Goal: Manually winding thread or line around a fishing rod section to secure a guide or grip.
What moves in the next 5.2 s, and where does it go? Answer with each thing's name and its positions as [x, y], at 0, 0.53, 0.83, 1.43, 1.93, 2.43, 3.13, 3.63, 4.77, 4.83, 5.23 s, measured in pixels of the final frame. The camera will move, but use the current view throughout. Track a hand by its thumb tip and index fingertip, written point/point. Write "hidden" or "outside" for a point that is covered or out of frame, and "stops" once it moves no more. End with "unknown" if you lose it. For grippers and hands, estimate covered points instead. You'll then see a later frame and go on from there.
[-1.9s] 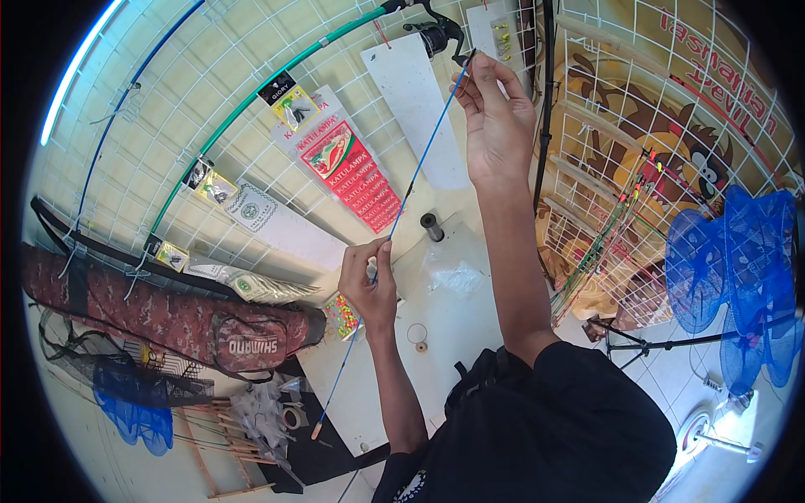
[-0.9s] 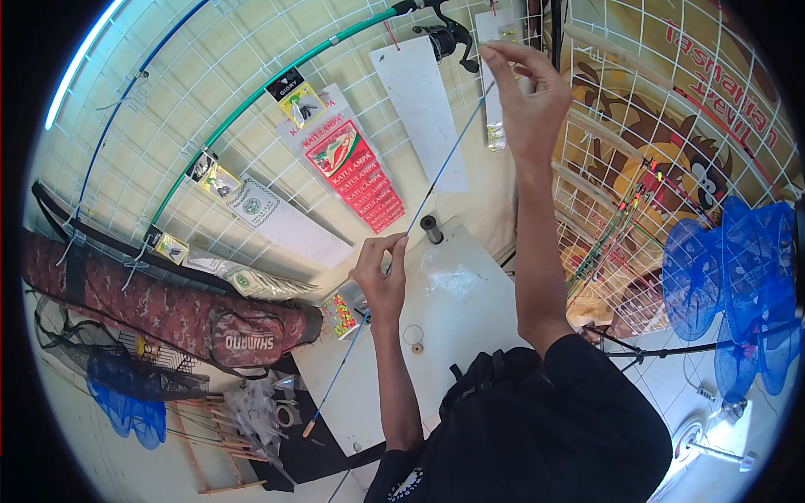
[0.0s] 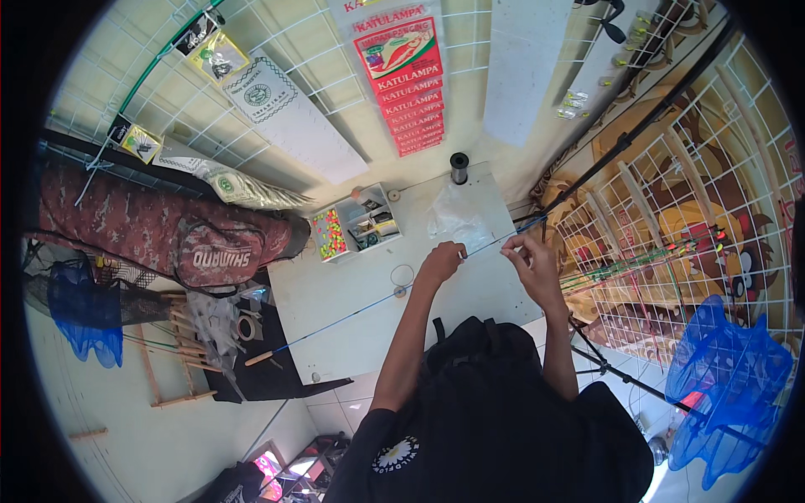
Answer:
blue fishing rod with wooden handle: [413, 285] [400, 306] [393, 310] stops
left hand: [460, 259]/[463, 255] [452, 282]/[458, 277] [446, 286]/[446, 278] [325, 246]/[324, 242] [328, 232]/[326, 230] [328, 233]/[326, 228] [334, 227]/[332, 218] [327, 226]/[322, 227] [448, 280]/[454, 273] [449, 280]/[454, 273] [456, 284]/[457, 276]
right hand: [505, 252]/[508, 250] [480, 259]/[481, 255] [474, 267]/[470, 260] [480, 274]/[477, 268] [480, 273]/[478, 269] [472, 272]/[467, 263] [476, 271]/[480, 267] [471, 265]/[476, 262] [466, 280]/[464, 274] stops

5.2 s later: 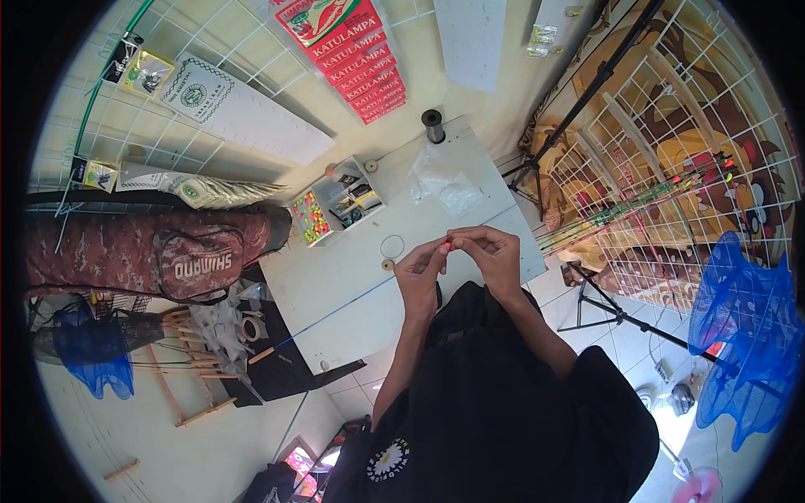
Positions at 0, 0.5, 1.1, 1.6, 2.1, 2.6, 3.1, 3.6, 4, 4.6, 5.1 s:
small red-orange float bead: [447, 245] [450, 245] [452, 247] [454, 247] [455, 251] [457, 251] [469, 249] [471, 249] hidden hidden hidden
left hand: [445, 246]/[445, 238] [447, 250]/[446, 242] [450, 249]/[448, 243] [454, 253]/[449, 246] [456, 255]/[450, 248] [458, 258]/[450, 246] [465, 249]/[464, 236] [466, 248]/[467, 239] [458, 245]/[454, 241] [441, 233]/[434, 206] [462, 243]/[458, 234]

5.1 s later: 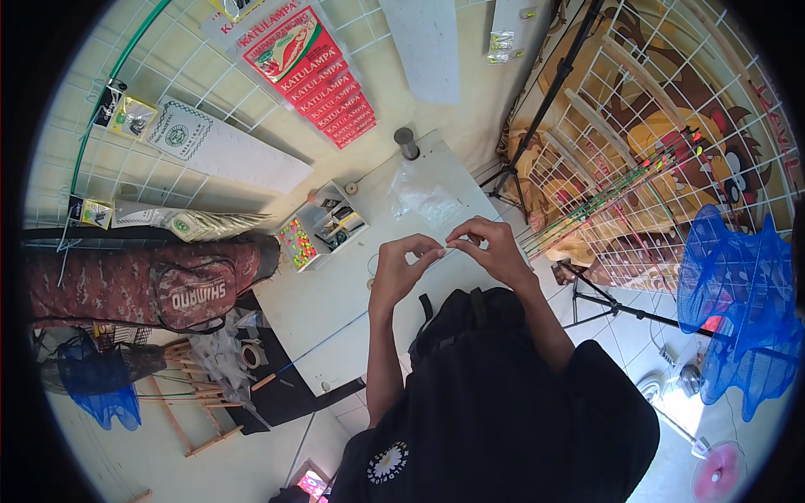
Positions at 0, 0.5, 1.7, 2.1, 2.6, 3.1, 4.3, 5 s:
small red-orange float bead: hidden hidden [484, 214] [440, 233] [452, 198] [481, 235] [466, 239] hidden
left hand: [441, 254]/[437, 245] [409, 225]/[418, 226] [386, 215]/[393, 213] [392, 213]/[397, 213] [398, 203]/[402, 205] [472, 220]/[467, 222] [467, 232]/[465, 223] [464, 242]/[457, 241]
right hand: [453, 245]/[454, 238] [470, 237]/[467, 219] [492, 220]/[494, 214] [477, 216]/[483, 201] [483, 214]/[483, 210] [478, 225]/[477, 208] [476, 232]/[474, 227] [473, 233]/[470, 226]

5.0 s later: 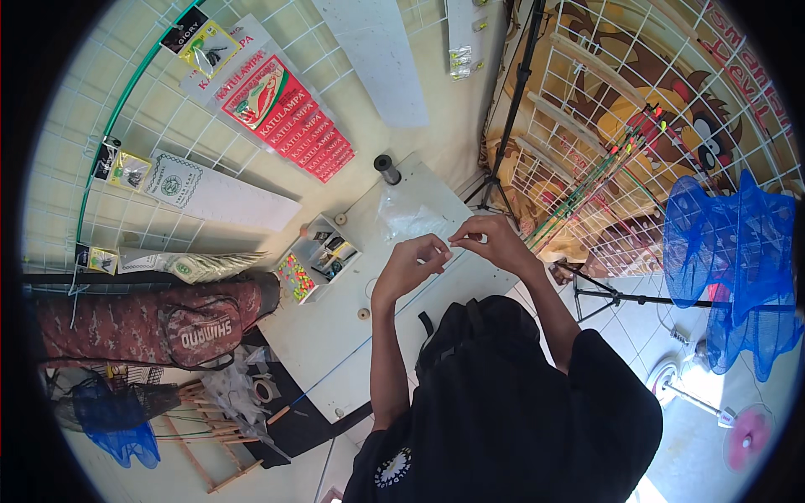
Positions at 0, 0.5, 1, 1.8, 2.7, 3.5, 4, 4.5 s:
small red-orange float bead: hidden hidden hidden [443, 251] [465, 237] hidden hidden hidden
left hand: [450, 257]/[444, 256] [445, 251]/[450, 252] [442, 246]/[450, 253] [425, 238]/[421, 231] [372, 244]/[360, 236] [422, 276]/[420, 274] [395, 282]/[391, 282] [432, 270]/[428, 268]
right hand: [457, 247]/[454, 240] [457, 246]/[454, 239] [457, 246]/[453, 240] [461, 247]/[458, 240] [471, 235]/[473, 235] [424, 279]/[415, 264] [441, 274]/[444, 269] [461, 267]/[463, 270]

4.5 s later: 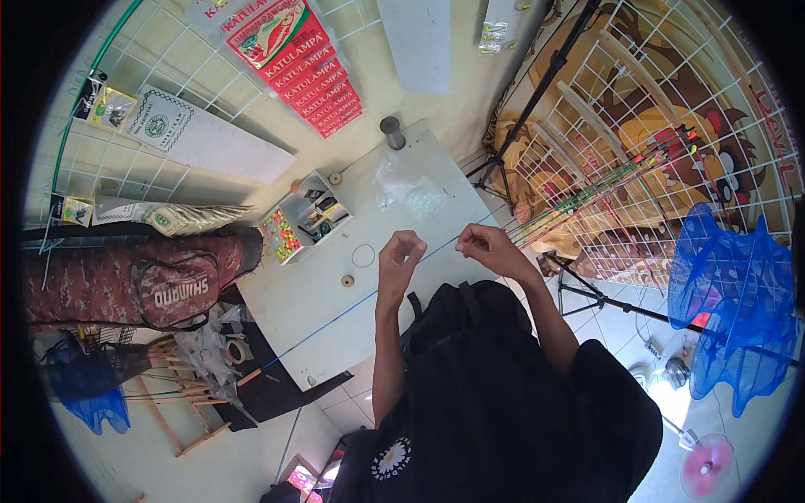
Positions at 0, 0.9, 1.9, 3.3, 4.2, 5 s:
blue fishing rod with wooden handle: [372, 294] [396, 267] [366, 278] [370, 282] [375, 284] [393, 268]
left hand: [428, 247]/[423, 243] [446, 236]/[444, 233] [431, 243]/[427, 235] [439, 241]/[438, 233] [440, 235]/[435, 231] [435, 213]/[438, 216]
right hand: [458, 248]/[460, 250] [510, 212]/[515, 207] [458, 235]/[459, 227] [457, 240]/[460, 230] [458, 237]/[458, 228] [484, 224]/[489, 218]

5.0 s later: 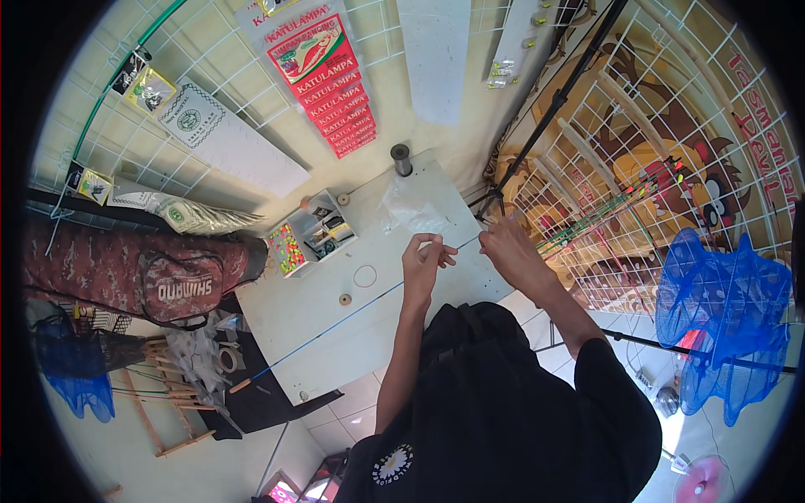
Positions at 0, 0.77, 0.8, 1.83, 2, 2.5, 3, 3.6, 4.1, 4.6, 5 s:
blue fishing rod with wooden handle: [399, 284] [400, 291] [399, 291] [365, 315] [366, 310] [385, 292] [367, 308] [366, 308] [375, 303] [368, 313] [373, 304]
left hand: [440, 237]/[442, 240] [454, 246]/[452, 248] [453, 247]/[450, 249] [447, 261]/[439, 251] [439, 247]/[442, 247] [448, 251]/[440, 237] [438, 248]/[439, 232] [447, 262]/[441, 249] [441, 257]/[437, 255] [440, 257]/[434, 235] [436, 248]/[433, 232]
right hand: [485, 250]/[489, 245] [462, 249]/[467, 241] [460, 251]/[464, 243] [455, 258]/[455, 252] [454, 254]/[455, 249] [450, 247]/[452, 240] [450, 251]/[449, 244] [454, 261]/[452, 252] [456, 265]/[456, 256] [460, 261]/[456, 252] [453, 258]/[452, 252]

